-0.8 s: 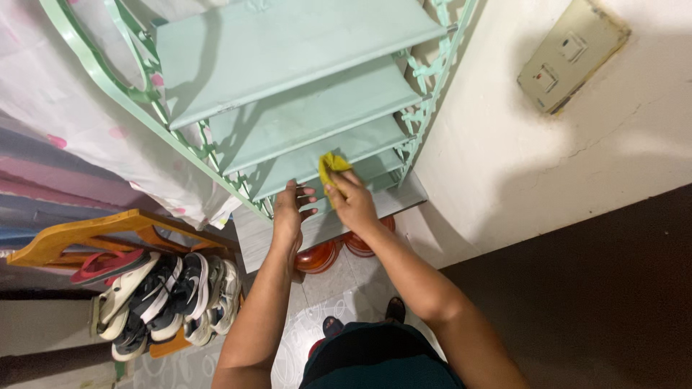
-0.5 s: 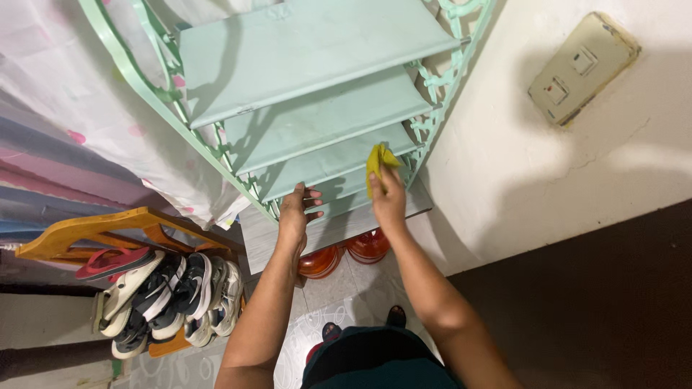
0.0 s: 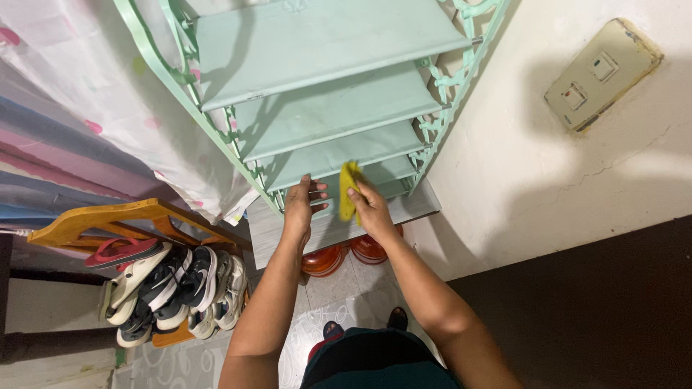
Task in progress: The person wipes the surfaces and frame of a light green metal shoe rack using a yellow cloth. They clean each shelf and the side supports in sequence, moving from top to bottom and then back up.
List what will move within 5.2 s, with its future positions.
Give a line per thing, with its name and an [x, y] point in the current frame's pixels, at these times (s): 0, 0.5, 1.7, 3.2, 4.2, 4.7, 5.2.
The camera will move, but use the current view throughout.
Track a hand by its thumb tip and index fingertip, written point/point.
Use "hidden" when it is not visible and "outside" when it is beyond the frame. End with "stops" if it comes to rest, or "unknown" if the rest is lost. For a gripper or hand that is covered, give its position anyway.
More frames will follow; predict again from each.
yellow cloth: [348, 189] [354, 196] [337, 232] [279, 256] [271, 246] [284, 238] [283, 248]
left hand: [304, 176]/[320, 183] [349, 213]/[337, 195] [289, 216]/[296, 222] [263, 253]/[257, 252] [252, 227]/[262, 223] [258, 242]/[253, 231] [268, 252]/[263, 245]
right hand: [352, 189]/[349, 176] [369, 183]/[353, 177] [379, 211]/[369, 211] [290, 246]/[288, 236] [282, 242]/[275, 232] [296, 229]/[301, 212] [298, 249]/[302, 233]

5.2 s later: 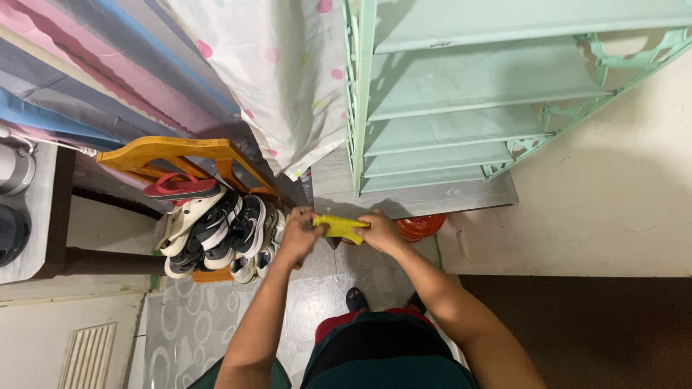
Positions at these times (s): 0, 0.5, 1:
yellow cloth: [341, 227] [341, 190] [335, 186]
left hand: [327, 228]/[322, 220] [339, 187]/[330, 169] [341, 206]/[332, 184]
right hand: [355, 230]/[360, 215] [346, 208]/[341, 208] [350, 220]/[347, 219]

